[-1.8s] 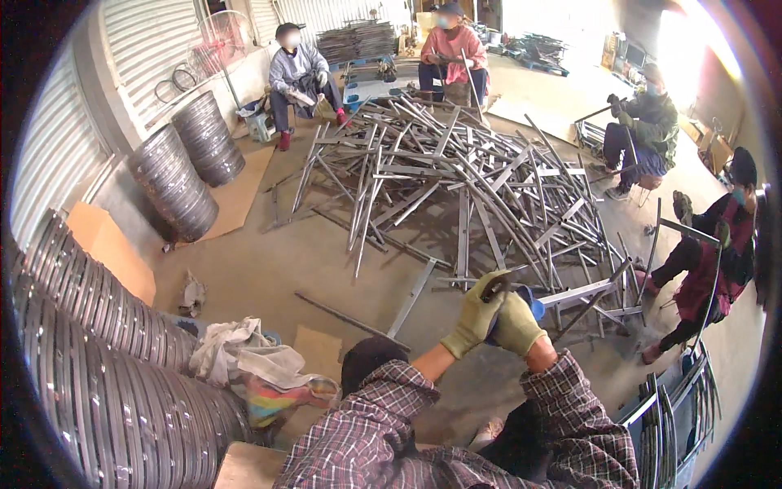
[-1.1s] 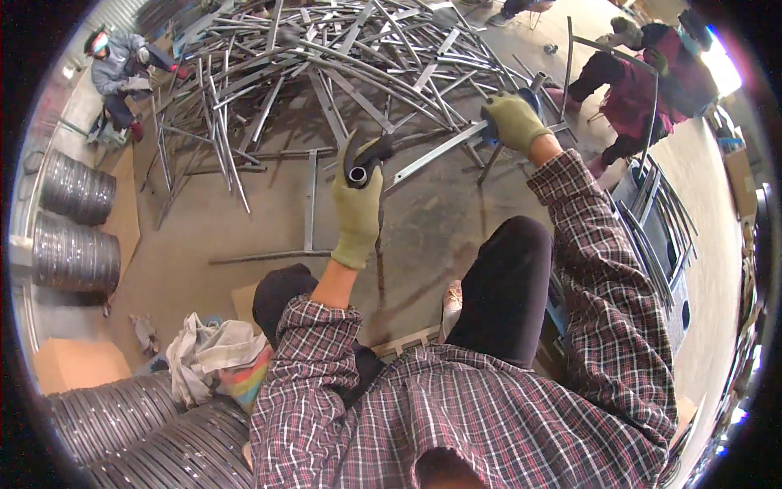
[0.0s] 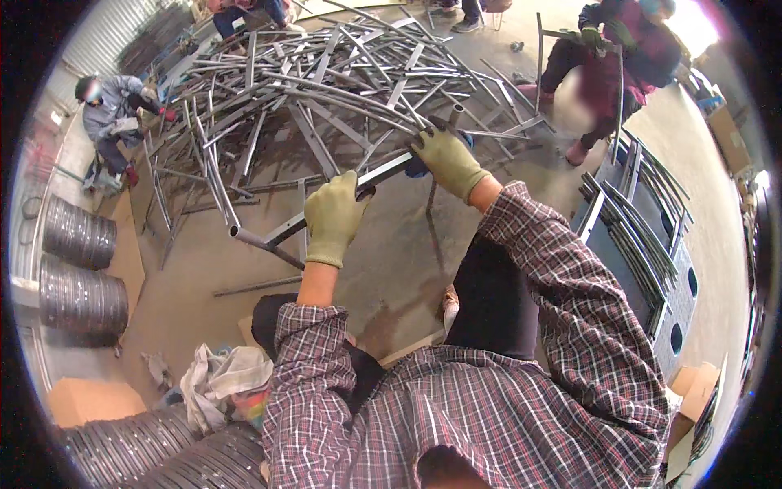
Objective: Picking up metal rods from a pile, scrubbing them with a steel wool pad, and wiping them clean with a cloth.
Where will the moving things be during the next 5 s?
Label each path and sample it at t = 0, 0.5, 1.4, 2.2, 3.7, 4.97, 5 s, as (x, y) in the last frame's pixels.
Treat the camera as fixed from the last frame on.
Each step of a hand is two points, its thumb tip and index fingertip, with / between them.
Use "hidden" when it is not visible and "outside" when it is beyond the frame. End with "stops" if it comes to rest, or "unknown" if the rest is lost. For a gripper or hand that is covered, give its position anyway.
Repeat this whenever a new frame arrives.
H-shaped metal tube frame: (360, 186) (354, 188) (326, 183) (297, 228) (284, 228) (283, 219) (276, 220)
blue cloth: (430, 156) (444, 146) (425, 165) (309, 188) (261, 197) (303, 203) (290, 200)
left hand: (370, 189)/(350, 178) (358, 199)/(345, 192) (314, 207)/(303, 191) (340, 204)/(326, 198) (332, 201)/(319, 190) (314, 190)/(302, 189) (314, 195)/(299, 192)
right hand: (431, 157)/(420, 151) (447, 149)/(457, 111) (418, 154)/(414, 139) (316, 189)/(285, 121) (257, 182)/(234, 149) (336, 169)/(322, 107) (318, 191)/(289, 126)

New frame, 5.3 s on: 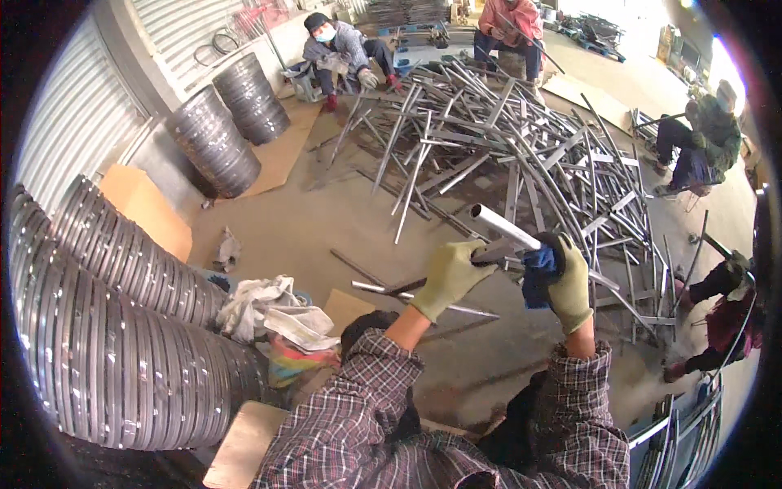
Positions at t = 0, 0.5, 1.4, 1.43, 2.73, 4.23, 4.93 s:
H-shaped metal tube frame: (483, 256) (471, 250) (477, 250) (476, 251) (487, 250) (495, 258) (499, 260)
blue cloth: (539, 271) (530, 256) (529, 260) (530, 260) (537, 259) (526, 254) (534, 258)
left hand: (494, 264)/(485, 251) (487, 257)/(478, 248) (490, 257)/(483, 243) (490, 258)/(483, 244) (495, 256)/(484, 236) (515, 269)/(511, 254) (515, 275)/(512, 257)
right hand: (536, 264)/(539, 238) (530, 255)/(533, 230) (530, 255)/(539, 222) (531, 257)/(539, 222) (540, 262)/(549, 228) (528, 268)/(536, 210) (534, 270)/(541, 221)

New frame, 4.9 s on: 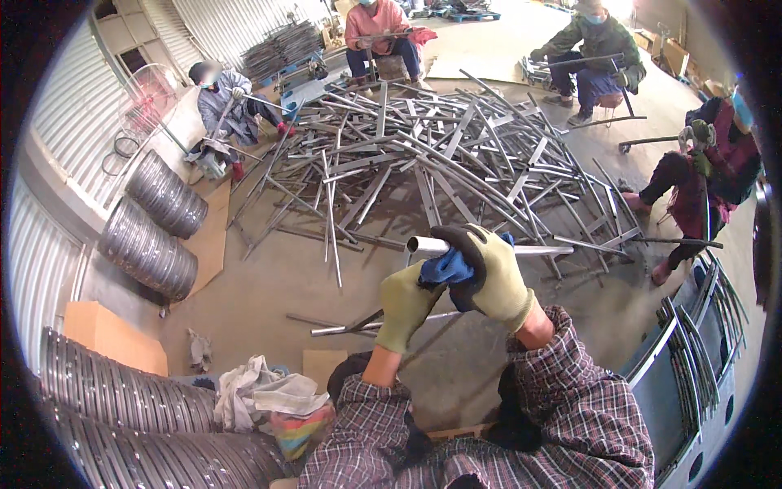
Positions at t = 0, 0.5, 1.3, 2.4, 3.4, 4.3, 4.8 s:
H-shaped metal tube frame: (422, 279) (423, 280) (381, 273) (379, 282) (367, 280) (328, 265) (349, 254)
blue cloth: (448, 268) (448, 273) (538, 252) (550, 258) (551, 271) (457, 322) (428, 342)
left hand: (447, 282)/(438, 266) (444, 284)/(435, 267) (393, 279)/(387, 268) (393, 288)/(381, 274) (383, 290)/(376, 271) (344, 274)/(341, 270) (398, 296)/(401, 281)
right hand: (455, 277)/(440, 231) (465, 283)/(443, 239) (534, 245)/(533, 233) (551, 247)/(550, 234) (555, 245)/(561, 241) (468, 292)/(453, 295) (417, 341)/(418, 333)

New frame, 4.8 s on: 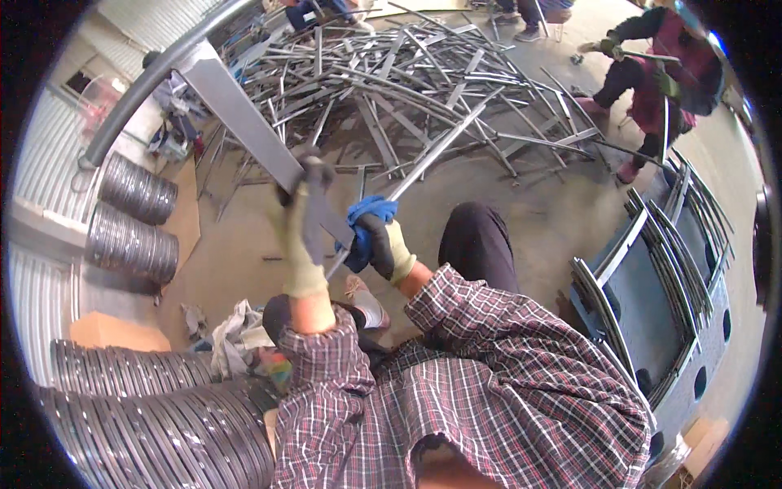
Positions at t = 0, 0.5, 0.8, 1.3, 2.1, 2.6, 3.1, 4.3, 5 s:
H-shaped metal tube frame: (271, 153) (193, 267) (215, 236) (199, 300) (177, 335) (215, 284) (229, 269) (322, 176) (356, 166)
blue cloth: (365, 227) (477, 151) (390, 206) (413, 203) (547, 141) (400, 193) (386, 233) (422, 271) (471, 280)
left hand: (305, 170)/(312, 161) (267, 267)/(289, 283) (289, 225)/(308, 254) (267, 279)/(287, 299) (237, 330)/(262, 349) (276, 256)/(303, 279) (305, 231)/(326, 253) (374, 181)/(365, 173) (400, 158)/(396, 153)
right hand: (354, 228)/(354, 220) (486, 131)/(476, 136) (399, 196)/(397, 188) (421, 197)/(419, 198) (558, 126)/(544, 130) (404, 179)/(395, 180) (379, 234)/(370, 232) (430, 287)/(414, 284) (456, 266)/(439, 277)

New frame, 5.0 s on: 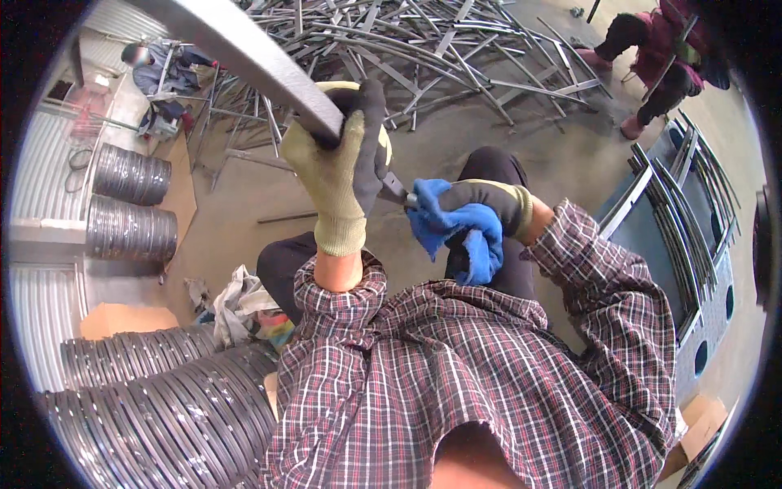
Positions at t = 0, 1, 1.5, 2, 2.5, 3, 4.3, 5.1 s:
H-shaped metal tube frame: (315, 112) (252, 86) (422, 3) (616, 84) (757, 286) (715, 312) (677, 345) (709, 343)
blue cloth: (455, 229) (471, 227) (440, 167) (501, 171) (701, 308) (676, 335) (583, 342) (641, 322)
left hand: (357, 97)/(354, 93) (277, 80)/(317, 67) (256, 87)/(259, 55) (618, 124)/(627, 97) (600, 249)/(607, 241) (624, 280)/(629, 269) (564, 287)/(563, 278) (602, 304)/(610, 298)
right hand: (437, 213)/(420, 227) (452, 242)/(467, 245) (436, 181)/(428, 154) (476, 157)/(479, 157) (720, 308)/(703, 300) (688, 329)/(678, 329) (602, 335)/(599, 333) (649, 318)/(646, 316)

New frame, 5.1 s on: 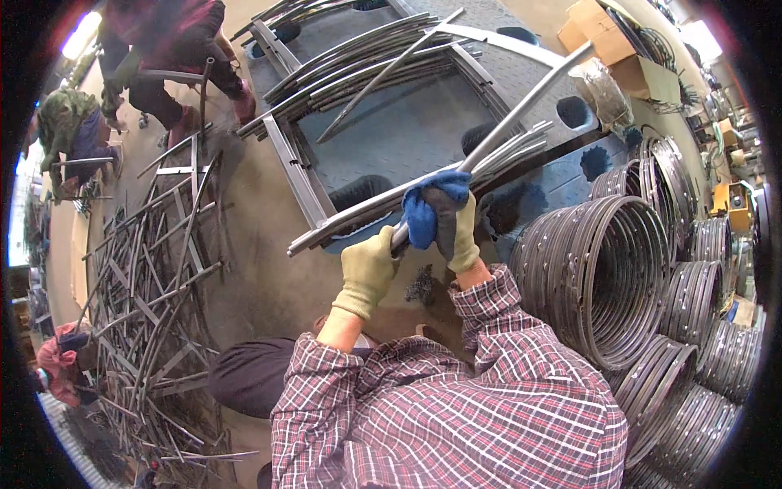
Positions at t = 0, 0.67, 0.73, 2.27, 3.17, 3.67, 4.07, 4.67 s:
H-shaped metal tube frame: (503, 43) (484, 69) (488, 74) (468, 84) (464, 83) (482, 75) (474, 86) (466, 87)
blue cloth: (430, 205) (429, 172) (432, 179) (435, 221) (431, 216) (454, 213) (463, 227) (467, 176)
left hand: (399, 249)/(393, 238) (385, 202)/(378, 192) (388, 211)/(380, 197) (214, 419)/(205, 408) (213, 416)/(206, 404) (226, 415)/(219, 406) (230, 442)/(225, 431) (228, 431)/(222, 421)
right hand: (428, 189)/(425, 192) (432, 149)/(423, 155) (433, 159)/(427, 164) (427, 214)/(434, 212) (440, 195)/(441, 200) (451, 202)/(453, 204) (457, 201)/(465, 201) (470, 175)/(466, 165)

